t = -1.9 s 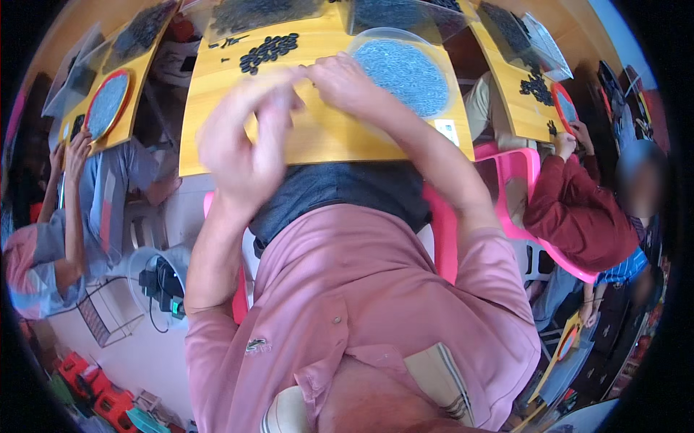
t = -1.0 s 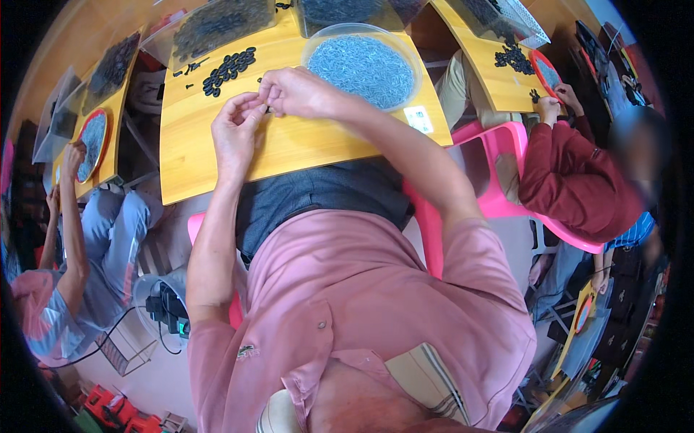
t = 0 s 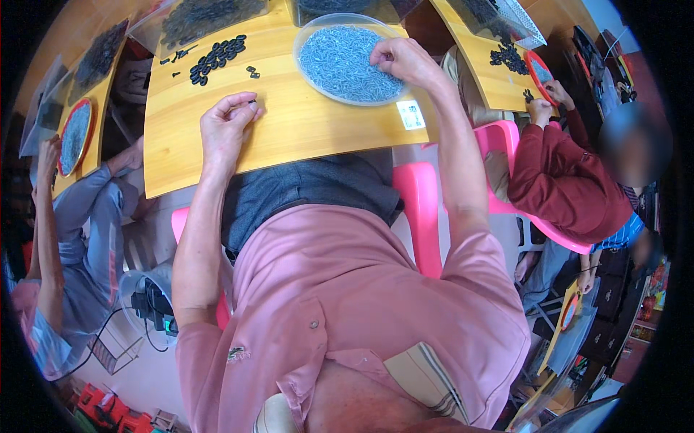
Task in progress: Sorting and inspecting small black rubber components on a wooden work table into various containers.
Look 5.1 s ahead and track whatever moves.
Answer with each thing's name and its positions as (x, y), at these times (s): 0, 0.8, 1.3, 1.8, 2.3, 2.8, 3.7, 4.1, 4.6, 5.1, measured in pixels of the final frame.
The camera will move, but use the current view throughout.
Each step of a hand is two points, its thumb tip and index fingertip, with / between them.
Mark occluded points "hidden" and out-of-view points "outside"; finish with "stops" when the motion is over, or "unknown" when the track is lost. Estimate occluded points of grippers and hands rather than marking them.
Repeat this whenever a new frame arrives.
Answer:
small black plastic plunger: (252, 102) (247, 96) (253, 97) (256, 98) (260, 101) (186, 94) (243, 95) (243, 96) (246, 95) (237, 91)
black oval plastic shell: hidden hidden hidden hidden hidden (206, 80) (252, 85) (254, 87) (255, 89) (256, 93)
left hand: (253, 104)/(254, 96) (245, 99)/(244, 89) (253, 100)/(253, 91) (255, 101)/(257, 91) (258, 104)/(260, 94) (187, 96)/(182, 89) (242, 99)/(242, 90) (241, 100)/(242, 90) (243, 100)/(243, 90) (236, 93)/(235, 84)
right hand: (381, 63)/(375, 60) (292, 63)/(284, 57) (264, 90)/(257, 82) (264, 89)/(258, 83) (267, 92)/(263, 87) (217, 68)/(211, 67) (256, 84)/(253, 84) (260, 86)/(255, 87) (260, 87)/(256, 89) (260, 96)/(261, 93)

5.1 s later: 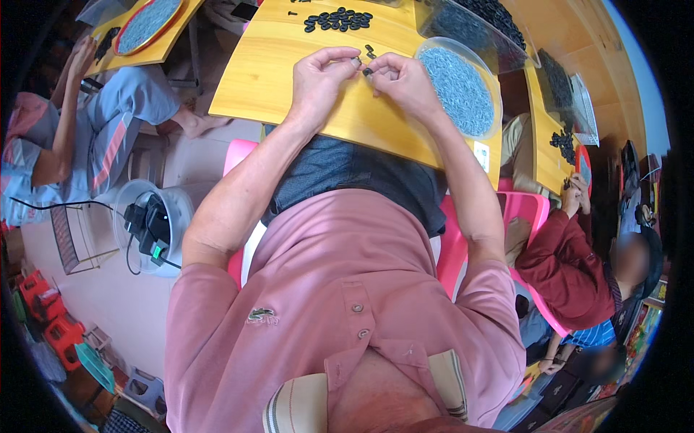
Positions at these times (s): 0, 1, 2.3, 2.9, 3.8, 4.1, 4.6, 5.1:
small black plastic plunger: (356, 60) (360, 69) (365, 74) (364, 73) (364, 75) (370, 80) hidden hidden
black oval plastic shell: (368, 71) (376, 67) (369, 71) (368, 72) (367, 72) (374, 79) (370, 88) (367, 87)
left hand: (355, 61)/(356, 53) (359, 70)/(362, 63) (361, 74)/(361, 67) (362, 73)/(361, 68) (364, 75)/(362, 65) (367, 90)/(371, 71) (372, 100)/(373, 83) (371, 96)/(367, 84)
right hand: (372, 76)/(371, 74) (380, 69)/(375, 61) (375, 74)/(369, 67) (373, 75)/(369, 68) (375, 76)/(370, 68) (382, 78)/(379, 64) (380, 88)/(375, 68) (376, 85)/(374, 69)

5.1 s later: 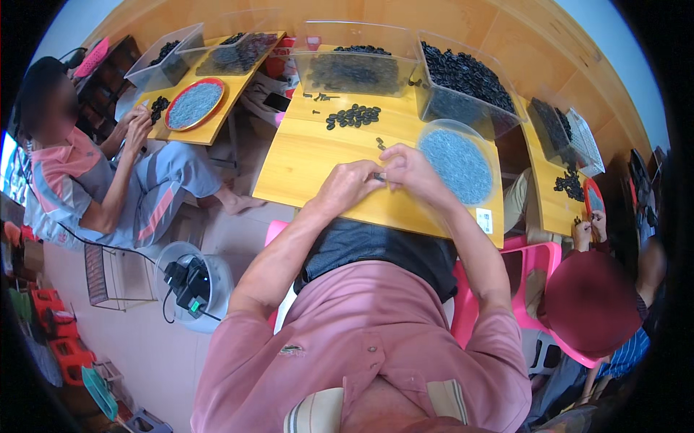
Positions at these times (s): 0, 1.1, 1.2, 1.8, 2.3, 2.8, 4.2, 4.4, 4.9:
small black plastic plunger: (382, 147) hidden hidden (378, 166) (375, 166) (372, 166) (378, 166) stops
left hand: (383, 183)/(379, 174) (381, 188)/(373, 184) (381, 187)/(373, 184) (372, 163)/(377, 162) (371, 163)/(373, 161) (370, 165)/(372, 159) (377, 169)/(377, 161) stops
right hand: (386, 174)/(384, 160) (391, 140)/(391, 141) (389, 141)/(391, 140) (382, 170)/(383, 167) (386, 169)/(383, 167) (477, 153)/(479, 150) (399, 160)/(395, 157) (390, 162)/(387, 160) (388, 162)/(385, 161)

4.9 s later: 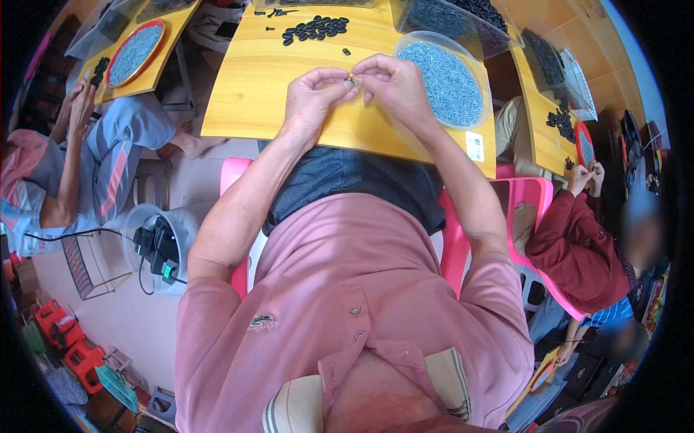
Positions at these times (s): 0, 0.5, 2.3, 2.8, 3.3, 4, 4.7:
small black plastic plunger: (349, 80) (349, 78) (286, 53) (334, 75) (337, 77) (340, 78) (338, 71)
black oval plastic shell: hidden hidden (304, 52) (346, 77) (355, 72) (353, 75) (350, 83)
left hand: (347, 82)/(345, 74) (348, 81)/(346, 74) (288, 54)/(284, 46) (334, 76)/(334, 68) (336, 79)/(337, 69) (339, 81)/(340, 72) (337, 74)/(337, 64)
right hand: (359, 75)/(355, 74) (361, 79)/(357, 76) (312, 50)/(311, 47) (352, 82)/(349, 78) (360, 74)/(355, 68) (359, 77)/(353, 73) (354, 87)/(348, 73)

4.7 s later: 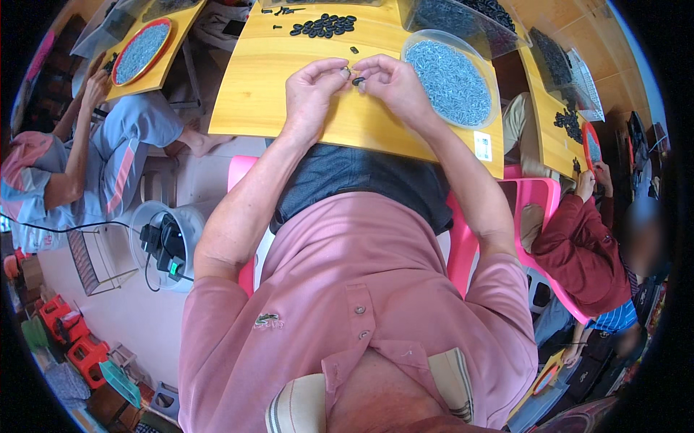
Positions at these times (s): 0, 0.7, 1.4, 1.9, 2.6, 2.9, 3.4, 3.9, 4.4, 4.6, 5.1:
small black plastic plunger: (346, 69) (341, 70) (353, 77) (352, 77) (359, 76) (361, 92) hidden hidden hidden hidden hidden
black oval plastic shell: (358, 81) (360, 75) (357, 75) (357, 74) (362, 74) (364, 90) (364, 95) (363, 91) (359, 91) hidden hidden
left hand: (345, 73)/(344, 63) (339, 72)/(340, 62) (348, 80)/(350, 71) (347, 79)/(347, 71) (360, 83)/(360, 68) (364, 103)/(368, 82) (365, 106)/(364, 90) (365, 101)/(361, 87) (363, 101)/(358, 77) (351, 89)/(346, 70) (359, 97)/(357, 94)
right hand: (362, 85)/(355, 71) (364, 78)/(357, 68) (364, 77)/(358, 67) (363, 77)/(358, 72) (372, 73)/(365, 64) (373, 87)/(367, 76) (374, 93)/(365, 81) (374, 91)/(366, 79) (365, 89)/(362, 78) (375, 67)/(370, 64) (361, 16)/(355, 11)

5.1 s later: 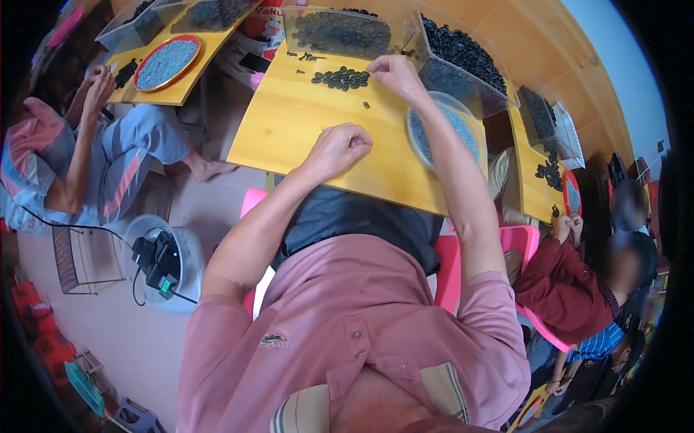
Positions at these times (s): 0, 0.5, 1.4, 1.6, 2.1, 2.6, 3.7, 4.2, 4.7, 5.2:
small black plastic plunger: (367, 105) (367, 112) (368, 125) (370, 124) (357, 129) (357, 129) (353, 129) (363, 133) stops
left hand: (366, 148)/(364, 145) (366, 149)/(363, 147) (362, 126)/(364, 122) (366, 127)/(368, 124) (354, 124)/(354, 120) (355, 130)/(356, 124) (353, 132)/(354, 122) (361, 136)/(361, 127) stops
right hand: (374, 73)/(369, 67) (368, 106)/(368, 102) (379, 126)/(373, 127) (381, 125)/(375, 126) (402, 115)/(401, 113) (462, 131)/(460, 126) (461, 130)/(462, 130) (431, 116)/(427, 114) (445, 117)/(442, 110) (453, 135)/(453, 129)

